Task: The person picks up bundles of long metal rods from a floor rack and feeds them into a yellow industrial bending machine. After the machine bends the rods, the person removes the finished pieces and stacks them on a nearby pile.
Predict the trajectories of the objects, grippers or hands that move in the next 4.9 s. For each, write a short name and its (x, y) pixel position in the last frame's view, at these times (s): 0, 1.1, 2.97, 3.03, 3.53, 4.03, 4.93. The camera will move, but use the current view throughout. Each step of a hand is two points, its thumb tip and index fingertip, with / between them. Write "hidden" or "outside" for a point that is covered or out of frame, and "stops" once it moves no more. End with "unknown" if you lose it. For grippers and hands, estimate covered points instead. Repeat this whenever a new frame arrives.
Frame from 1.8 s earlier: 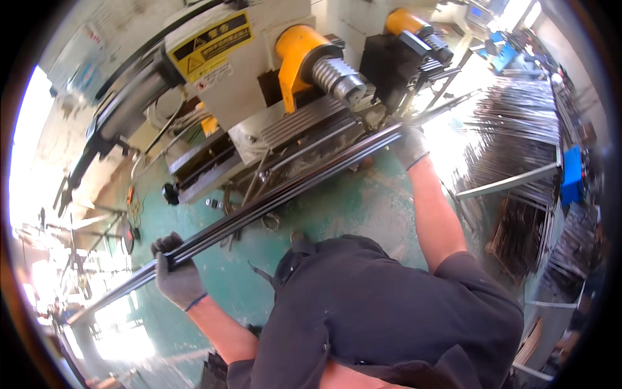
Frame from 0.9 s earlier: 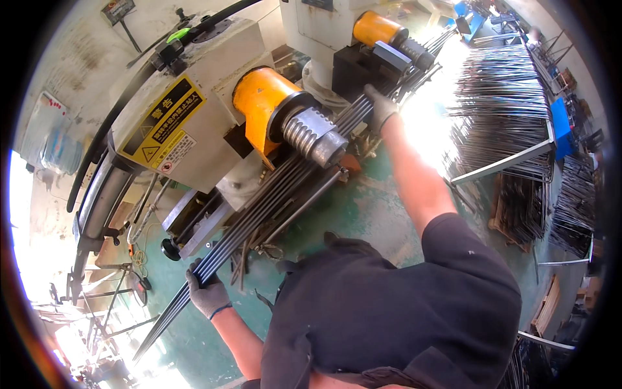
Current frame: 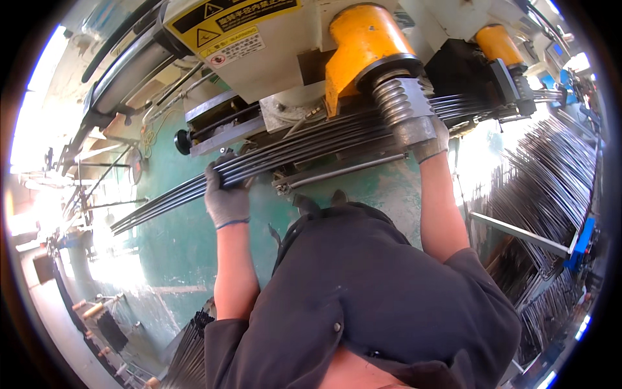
bundle of dark metal rods: (364, 127) (328, 137) (391, 156) (393, 156) (406, 119) (365, 114) (447, 123)
left hand: (206, 170)/(215, 160) (120, 232)/(123, 222) (281, 186)/(282, 183) (288, 182)/(290, 178) (286, 171)/(287, 165) (245, 179)/(251, 170) (57, 185)/(65, 152)
right hand: (429, 97)/(422, 99) (430, 175)/(422, 176) (424, 159)/(421, 166) (423, 157)/(421, 163) (426, 176)/(422, 179) (471, 86)/(453, 73) (461, 71)/(458, 67)

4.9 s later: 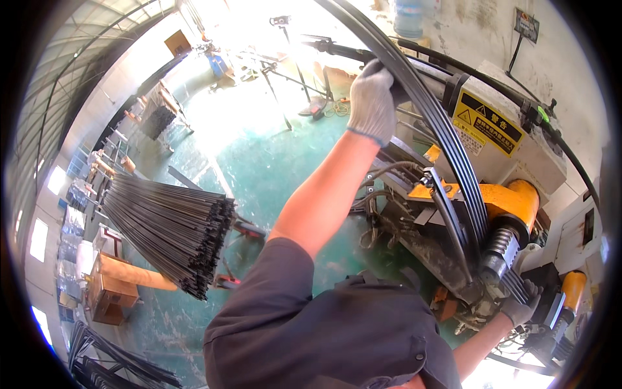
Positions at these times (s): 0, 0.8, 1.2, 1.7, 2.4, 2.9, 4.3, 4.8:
bundle of dark metal rods: (510, 282) (512, 283) (515, 283) (517, 286) (525, 292) (519, 297) (487, 363) hidden
left hand: (388, 60)/(402, 62) (596, 181)/(591, 141) (594, 180)/(592, 157) (599, 182)/(597, 164) unknown
right hand: (538, 291)/(539, 287) (537, 294)/(539, 287) (538, 296)/(539, 289) (535, 296)/(536, 291) (535, 298)/(535, 292) (528, 299)/(528, 293) (500, 346)/(499, 344) unknown

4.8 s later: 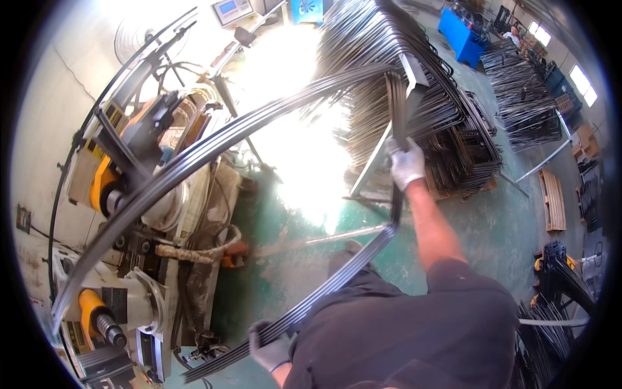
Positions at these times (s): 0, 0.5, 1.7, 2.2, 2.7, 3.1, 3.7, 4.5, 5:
bundle of dark metal rods: (398, 194) (409, 67) hidden hidden hidden hidden hidden hidden hidden
left hand: (250, 333)/(254, 325) (329, 240)/(324, 236) outside outside outside outside outside outside unknown
right hand: (389, 139)/(389, 144) (416, 72)/(418, 52) (316, 273)/(312, 262) outside outside outside outside outside (235, 352)/(231, 353)

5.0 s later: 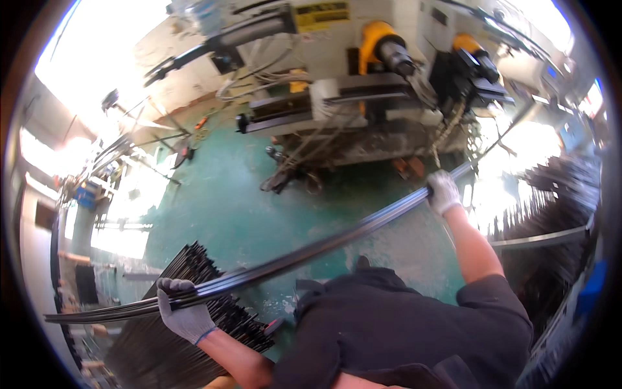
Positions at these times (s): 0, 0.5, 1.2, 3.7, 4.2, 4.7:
bundle of dark metal rods: (316, 249) (356, 146) (392, 96) (365, 100) (346, 93) (357, 112)
left hand: (159, 292)/(161, 283) (241, 139)/(246, 133) (249, 105)/(257, 105) (188, 138)/(195, 132) (170, 146)/(172, 144) (167, 148)/(171, 145)
right hand: (431, 189)/(432, 186) (418, 144)/(414, 141) (437, 87)/(431, 90) (464, 128)/(465, 119) (439, 191)/(436, 188) (423, 168)/(421, 172)

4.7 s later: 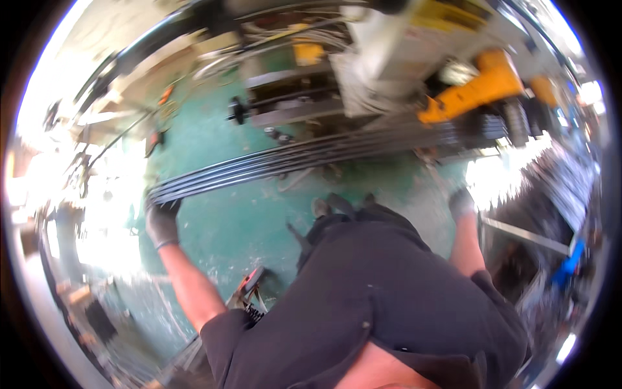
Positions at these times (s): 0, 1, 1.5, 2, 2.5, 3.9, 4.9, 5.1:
bundle of dark metal rods: (428, 136) (444, 157) (456, 119) (510, 122) (524, 129) (535, 136) stops
left hand: (152, 199)/(154, 186) (374, 162)/(382, 160) (381, 150)/(390, 151) (398, 138)/(391, 130) (483, 92)/(468, 76) unknown
right hand: (464, 186)/(462, 192) (479, 169)/(477, 173) (477, 189)/(473, 192) (535, 122)/(529, 116) (530, 114)/(527, 111) stops

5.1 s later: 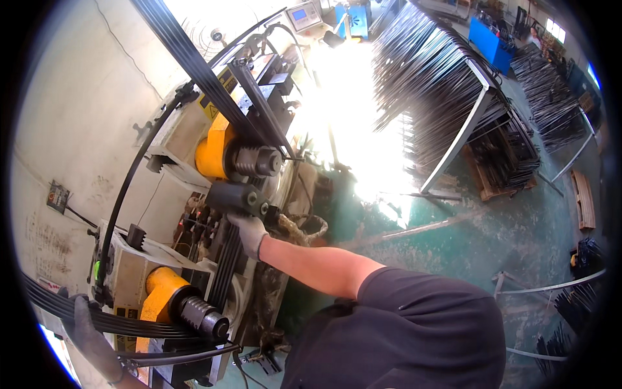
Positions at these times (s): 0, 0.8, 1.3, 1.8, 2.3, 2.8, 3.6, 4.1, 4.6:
bundle of dark metal rods: (226, 266) (235, 266) (237, 267) (241, 264) (411, 216) (510, 135) (471, 65) (466, 55) (454, 43)
left hand: (77, 300)/(66, 286) (81, 334)/(76, 323) (79, 340)/(72, 327) (82, 357)/(74, 348) outside/(275, 384) (427, 238)/(427, 232) (474, 71)/(470, 57) (461, 54)/(463, 46) (450, 39)/(450, 35)
right hand: (229, 213)/(225, 217) (238, 225)/(236, 227) (237, 227)/(236, 230) (238, 224)/(236, 229) (396, 182)/(394, 188) (497, 101)/(496, 103) (475, 69)/(471, 59) (469, 62)/(467, 53) (457, 47)/(456, 39)

